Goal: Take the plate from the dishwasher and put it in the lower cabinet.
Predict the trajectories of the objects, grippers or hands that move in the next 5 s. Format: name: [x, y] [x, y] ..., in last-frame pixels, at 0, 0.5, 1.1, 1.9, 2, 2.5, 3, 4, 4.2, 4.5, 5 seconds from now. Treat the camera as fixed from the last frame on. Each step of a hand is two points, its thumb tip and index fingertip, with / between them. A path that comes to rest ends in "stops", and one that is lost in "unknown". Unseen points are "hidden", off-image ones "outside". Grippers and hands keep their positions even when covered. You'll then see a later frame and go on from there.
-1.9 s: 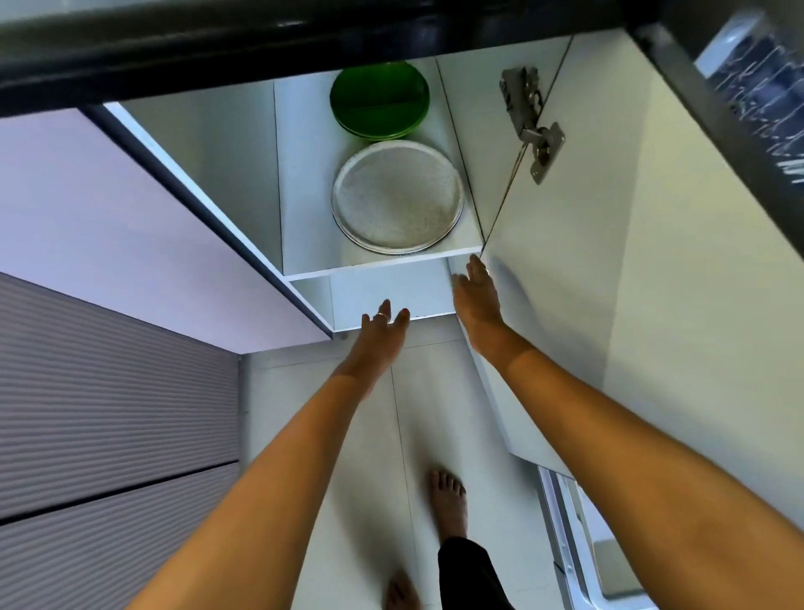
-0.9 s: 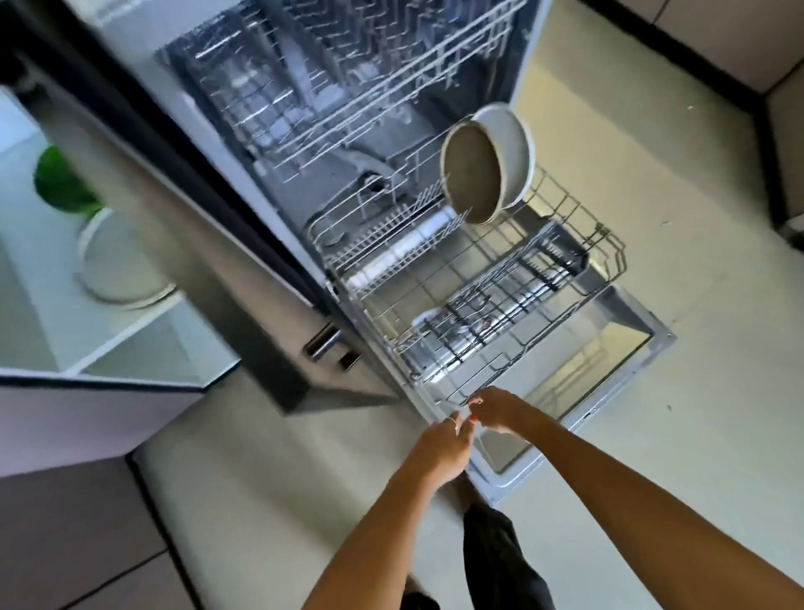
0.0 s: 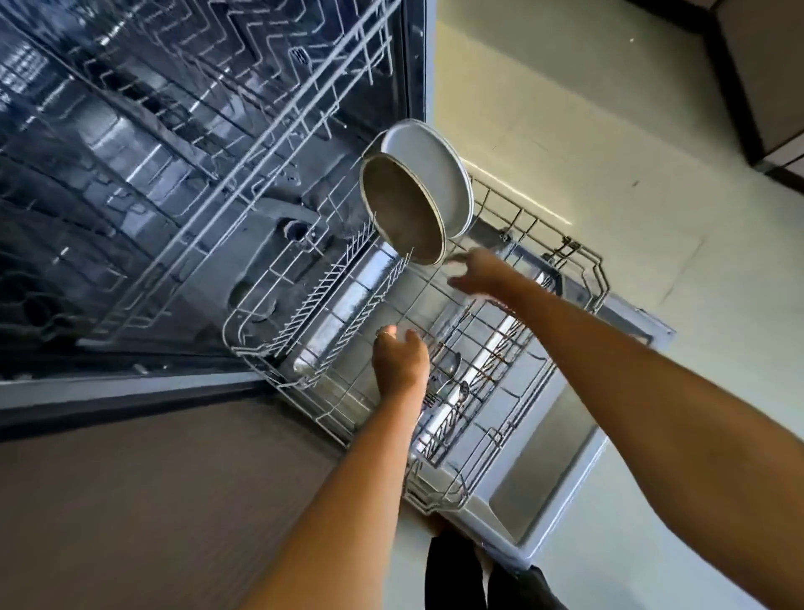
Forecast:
beige speckled plate: [402, 209] [392, 213] [423, 278] [353, 331] [353, 334] [349, 336] [395, 383] outside outside outside outside
white plate: [431, 174] [431, 174] [431, 174] [417, 180] [410, 181] [449, 201] [510, 359] outside outside outside outside
left hand: [407, 330]/[392, 324] [369, 309]/[356, 299] [404, 234]/[392, 223] [319, 283]/[311, 302] [318, 288]/[320, 313] [304, 309]/[314, 316] [375, 319]/[395, 350] outside outside outside outside
right hand: [451, 279]/[448, 258] [420, 224]/[424, 218] [442, 217]/[441, 221] [450, 191]/[452, 180] [441, 189]/[450, 162] [475, 174]/[482, 181] [606, 273]/[578, 301] outside outside outside outside

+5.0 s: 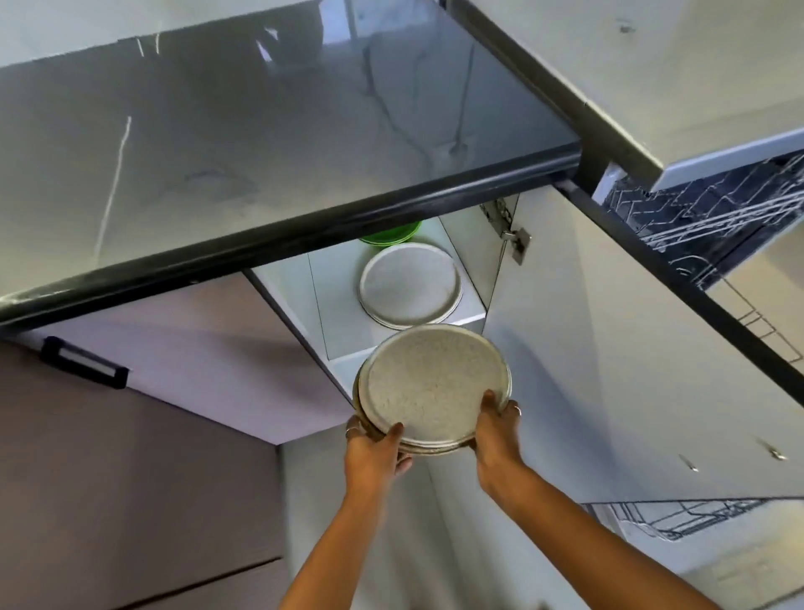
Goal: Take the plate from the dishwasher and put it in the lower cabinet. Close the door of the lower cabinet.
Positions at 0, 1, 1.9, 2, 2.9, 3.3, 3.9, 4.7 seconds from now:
beige speckled plate: [427, 400] [418, 316] [408, 293] [408, 293] [408, 293] [408, 293] [408, 293] hidden
white plate: [435, 385] [420, 306] [412, 276] [412, 276] [412, 276] [412, 276] [412, 276] hidden
cabinet door with black handle: [628, 358] [628, 358] [628, 358] [628, 358] [610, 341] [596, 345] [453, 340] [424, 300]
left hand: [399, 428]/[377, 413] [416, 327]/[372, 301] [435, 380]/[418, 319] [437, 385]/[423, 323] outside outside/[769, 356] [424, 403]/[345, 266] [302, 268]/[246, 173]
right hand: [487, 392]/[487, 391] [448, 298]/[449, 306] [458, 341]/[457, 368] [466, 349]/[466, 376] outside outside/[797, 467] [397, 445]/[393, 450] [278, 298]/[293, 307]

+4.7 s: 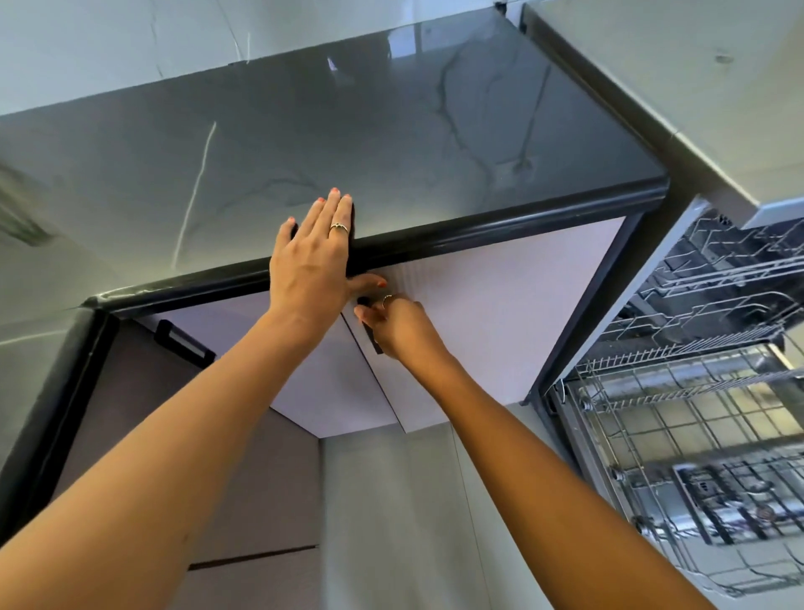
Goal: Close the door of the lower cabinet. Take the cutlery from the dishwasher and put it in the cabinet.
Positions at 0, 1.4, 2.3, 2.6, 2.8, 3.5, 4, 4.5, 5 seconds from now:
cabinet door with black handle: [484, 314] [509, 369] stops
shiny steel spoon: hidden hidden hidden [759, 516] [759, 516] [759, 516] [759, 516] [757, 514] outside
left hand: [382, 277]/[344, 190] [527, 421]/[551, 355] outside [795, 534]/outside [777, 519]/[785, 465] [745, 499]/[751, 443] [728, 507]/[736, 459] [702, 492]/[717, 456] [752, 487]/[745, 446]
right hand: [358, 303]/[367, 311] [614, 469]/[604, 492] outside outside outside [793, 513]/[783, 519] [788, 521]/[776, 507] [787, 521]/[775, 516] outside

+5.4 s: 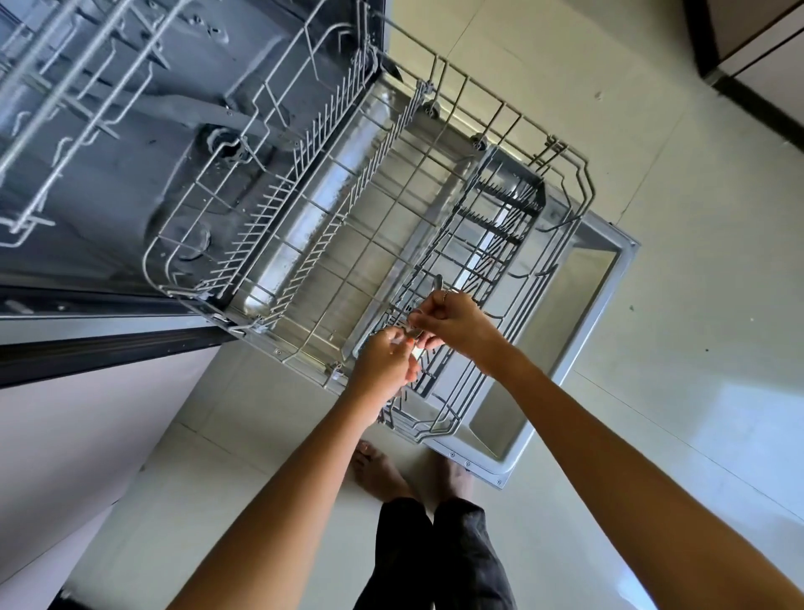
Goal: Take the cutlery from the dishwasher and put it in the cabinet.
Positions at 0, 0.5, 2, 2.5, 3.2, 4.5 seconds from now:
shiny steel spoon: [415, 337] [370, 359] [373, 346] [353, 352] [338, 368] outside
steel spoon: [436, 285] [436, 285] [436, 285] [424, 314] [386, 368] outside
left hand: [408, 336]/[415, 340] [363, 370]/[380, 369] [369, 354]/[368, 338] [347, 358]/[346, 338] [353, 359]/[365, 352] outside
right hand: [411, 320]/[416, 323] [427, 338]/[415, 330] [435, 299]/[435, 307] [435, 287]/[437, 294] [382, 317]/[380, 321] unknown

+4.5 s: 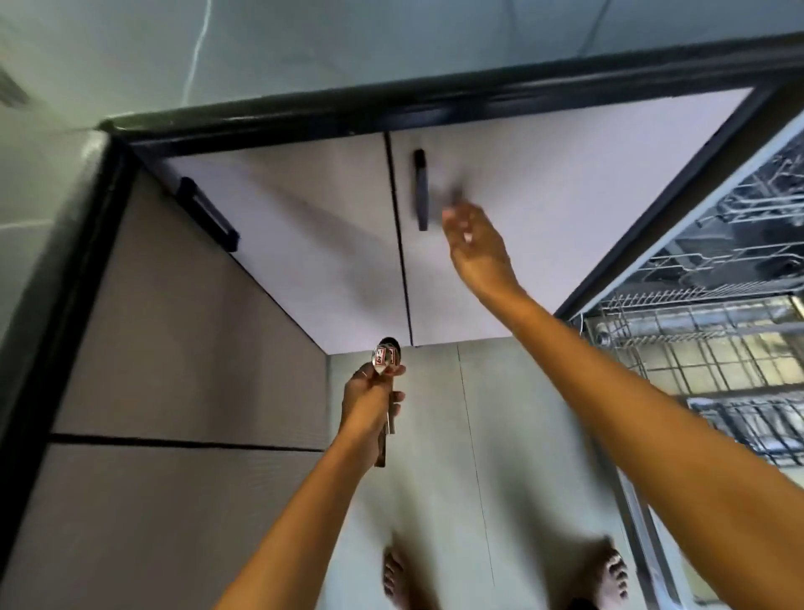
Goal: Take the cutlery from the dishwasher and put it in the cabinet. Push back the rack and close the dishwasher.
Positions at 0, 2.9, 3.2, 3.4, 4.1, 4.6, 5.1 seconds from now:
cabinet door with black handle: [540, 214] hidden [615, 276] [566, 237] [520, 217] [508, 211] [475, 215]
shiny steel spoon: [382, 390] hidden [455, 231] [455, 231] hidden hidden hidden
steel spoon: [391, 377] [429, 219] [429, 219] [429, 219] hidden hidden hidden

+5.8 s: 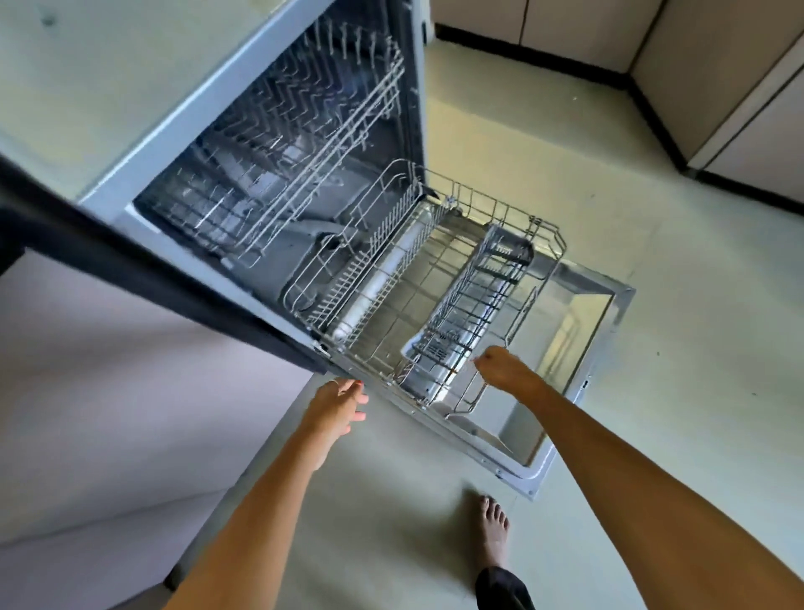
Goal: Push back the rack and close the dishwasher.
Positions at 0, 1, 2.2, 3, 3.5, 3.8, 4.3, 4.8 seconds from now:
lower wire dishwasher rack: [427, 289] [427, 289] [379, 264] [331, 241] [324, 239] [324, 239] [324, 239] hidden
left hand: [358, 382]/[368, 386] [491, 355]/[516, 332] [419, 347]/[437, 343] [338, 281]/[363, 279] [347, 280]/[349, 264] [412, 298]/[414, 286] [532, 382]/[549, 365] [561, 456]/[575, 447]
right hand: [482, 357]/[483, 365] [536, 322]/[535, 336] [454, 279]/[454, 275] [352, 251]/[361, 246] [411, 258]/[422, 251] [473, 283]/[484, 278] [575, 367]/[586, 367] [590, 401]/[583, 415]

